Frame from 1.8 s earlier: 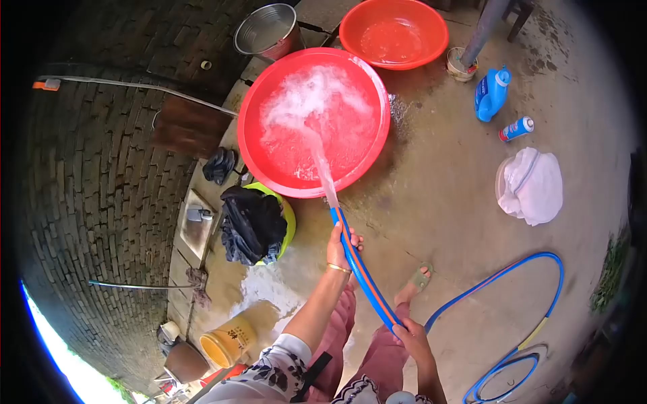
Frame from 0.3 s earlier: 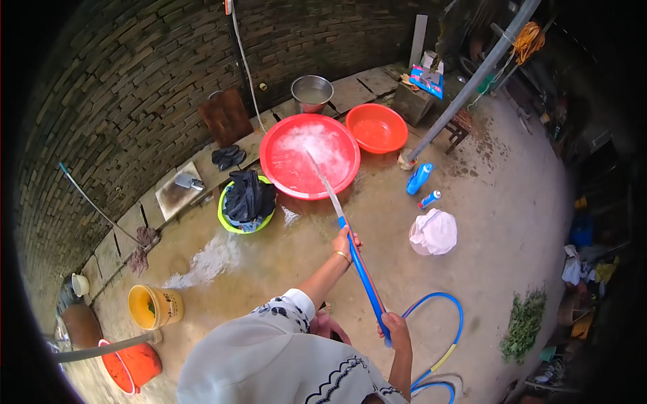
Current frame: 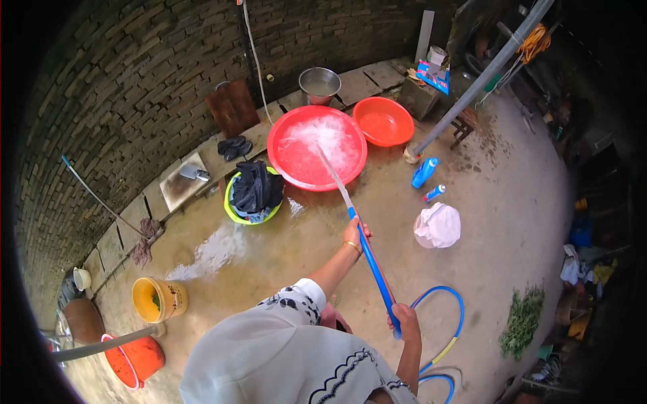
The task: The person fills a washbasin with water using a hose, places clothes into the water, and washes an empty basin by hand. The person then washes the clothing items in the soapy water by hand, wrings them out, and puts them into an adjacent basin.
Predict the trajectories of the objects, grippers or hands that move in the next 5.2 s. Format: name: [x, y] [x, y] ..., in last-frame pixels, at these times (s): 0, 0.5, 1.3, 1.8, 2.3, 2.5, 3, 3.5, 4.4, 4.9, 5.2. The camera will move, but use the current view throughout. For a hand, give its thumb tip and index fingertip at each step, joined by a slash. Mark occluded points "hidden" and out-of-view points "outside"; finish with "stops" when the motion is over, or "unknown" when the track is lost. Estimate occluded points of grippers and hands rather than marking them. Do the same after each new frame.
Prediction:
blue water hose: [377, 275] [368, 281] [342, 237] [322, 202] [320, 206] [321, 210] [320, 211] [320, 231] [342, 231] [338, 223] [338, 220]
large red washbasin: [316, 147] [316, 147] [316, 147] [316, 147] [316, 162] [319, 163] [320, 165] [321, 155] stops
left hand: [355, 214]/[363, 225] [346, 216]/[356, 227] [329, 200]/[336, 209] [314, 187]/[321, 192] [311, 194]/[318, 199] [312, 196]/[319, 202] [314, 198]/[320, 203] [321, 198]/[326, 204] [338, 196]/[344, 205] [335, 188]/[340, 196] [336, 184]/[340, 194]
right hand: [394, 306]/[390, 314] [384, 310]/[380, 318] [353, 263]/[349, 268] [336, 190]/[334, 193] [327, 185]/[328, 185] [330, 186]/[331, 186] [332, 191]/[334, 192] [319, 255]/[314, 258] [344, 253]/[341, 259] [340, 244]/[337, 252] [340, 239]/[337, 248]

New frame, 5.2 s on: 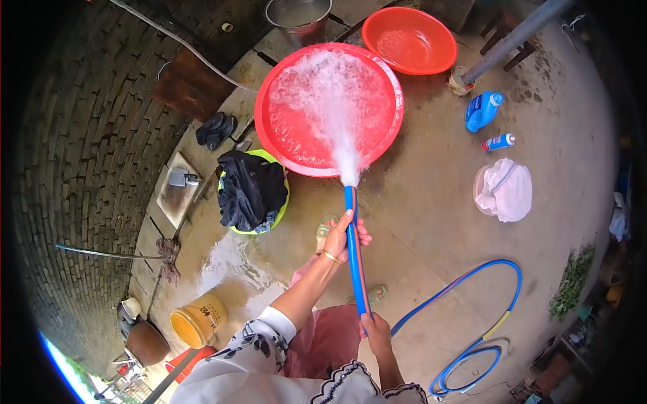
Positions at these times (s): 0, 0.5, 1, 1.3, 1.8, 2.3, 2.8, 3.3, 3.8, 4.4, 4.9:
blue water hose: [359, 283] [349, 280] [342, 272] [342, 273] [342, 274] [339, 276] [336, 275] [336, 276] [337, 275] [340, 277] [356, 299]
left hand: [348, 210]/[359, 223] [342, 194]/[346, 207] [334, 194]/[338, 203] [333, 195]/[336, 203] [334, 196]/[337, 202] [332, 199]/[334, 204] [330, 201]/[332, 206] [330, 201]/[332, 206] [330, 199]/[332, 205] [333, 199]/[335, 206] [344, 218]/[345, 227]
right hand: [364, 314]/[361, 323] [355, 311]/[355, 321] [348, 302]/[354, 314] [348, 302]/[355, 312] [347, 303]/[355, 311] [346, 306]/[352, 310] [344, 308]/[349, 310] [344, 307]/[348, 310] [345, 306]/[350, 309] [349, 306]/[353, 313] [374, 334]/[374, 332]

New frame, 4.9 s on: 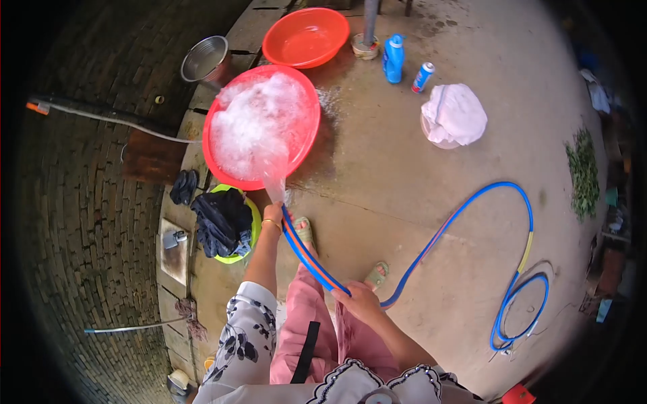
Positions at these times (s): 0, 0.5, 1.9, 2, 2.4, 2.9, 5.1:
blue water hose: [313, 267] [290, 263] [371, 336] [376, 336] [378, 336] [393, 319] [402, 313]
left hand: [280, 200]/[285, 207] [337, 297]/[348, 298] [416, 364]/[422, 367] [420, 361]/[425, 365] [431, 360]/[431, 361] [437, 366]/[434, 367] outside
right hand: [336, 292]/[346, 294] [353, 318]/[359, 320] [495, 382]/[495, 381] [500, 378]/[500, 377] [505, 369]/[506, 367] [506, 355]/[510, 352] [534, 337]/[533, 337]

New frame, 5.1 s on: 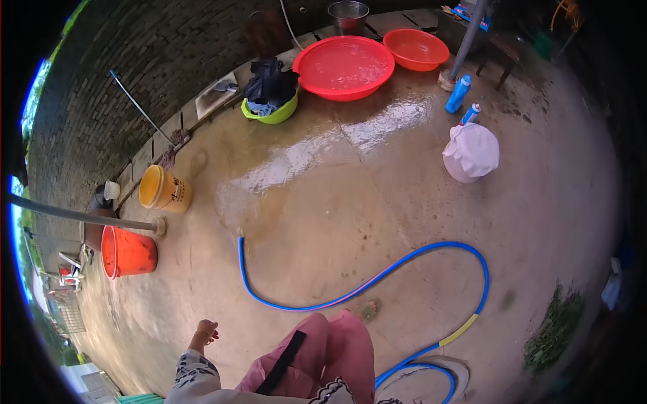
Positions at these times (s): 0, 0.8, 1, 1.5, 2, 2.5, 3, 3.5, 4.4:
black garment: [272, 85] [272, 85] [272, 85] [272, 85] [272, 85] [268, 83] [333, 64] [347, 50] [347, 50]
bundle of dark and blue clothes: [261, 105] [261, 105] [261, 105] [261, 105] [261, 105] [261, 105] [261, 105] [261, 105] [283, 77]
left hand: [216, 324]/[217, 328] [239, 188]/[241, 193] [251, 162]/[252, 167] [269, 102]/[270, 107] [253, 82]/[250, 98] [262, 86]/[260, 91] [322, 57]/[318, 62] [290, 88]/[288, 91] [272, 65]/[268, 69]
right hand: [409, 403]/[408, 403] [440, 215]/[437, 217] [449, 187]/[447, 190] [374, 62]/[374, 63] [287, 66]/[294, 75] [283, 70]/[283, 72] [339, 39]/[338, 42] [308, 52]/[311, 56] [293, 67]/[295, 71]

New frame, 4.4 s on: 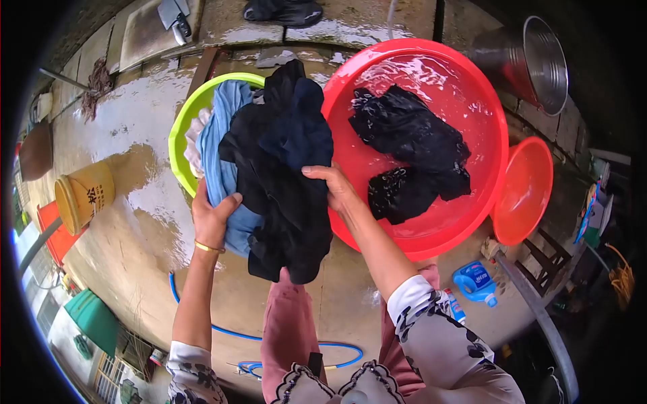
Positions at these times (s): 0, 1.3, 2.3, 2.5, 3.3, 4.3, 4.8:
lime green plastic basin: [227, 139] [227, 139] [227, 139] [238, 147] [251, 216] [349, 224] [331, 274]
bundle of dark and blue clothes: [271, 167] [403, 161] [460, 96] stops
pile of mixed light-coloured clothes: [197, 141] [197, 141] [197, 141] [247, 146] [243, 219] [372, 165] [408, 151]
left hand: [237, 197]/[226, 174] [403, 180]/[404, 144] [254, 197]/[249, 189] [215, 217]/[213, 214] [168, 243]/[172, 242] [486, 150]/[473, 159] [550, 198]/[529, 209]
right hand: [309, 172]/[313, 159] [421, 184]/[430, 176] [365, 151]/[368, 138] [291, 110]/[292, 95] [330, 211]/[338, 184] [385, 256]/[378, 242] [369, 294]/[356, 260]

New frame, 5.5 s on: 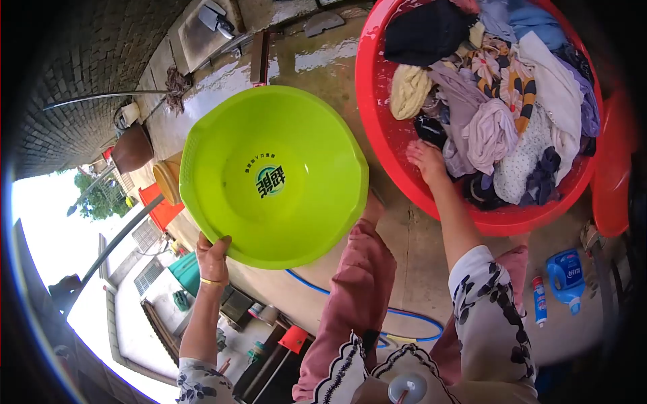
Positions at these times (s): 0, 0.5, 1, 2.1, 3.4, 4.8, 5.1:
lime green plastic basin: [273, 177] [261, 160] [240, 163] [236, 201] [198, 126] [183, 140] [214, 136]
left hand: [227, 238]/[221, 224] [244, 208]/[240, 201] [229, 214]/[225, 196] [237, 272]/[231, 257] [163, 184]/[174, 169] [152, 202]/[164, 186] [171, 200]/[181, 186]
right hand: [417, 140]/[412, 141] [288, 192]/[289, 196] [272, 211]/[267, 193] [291, 210]/[289, 190] [262, 108]/[250, 120] [250, 66]/[254, 61] [386, 50]/[378, 59]

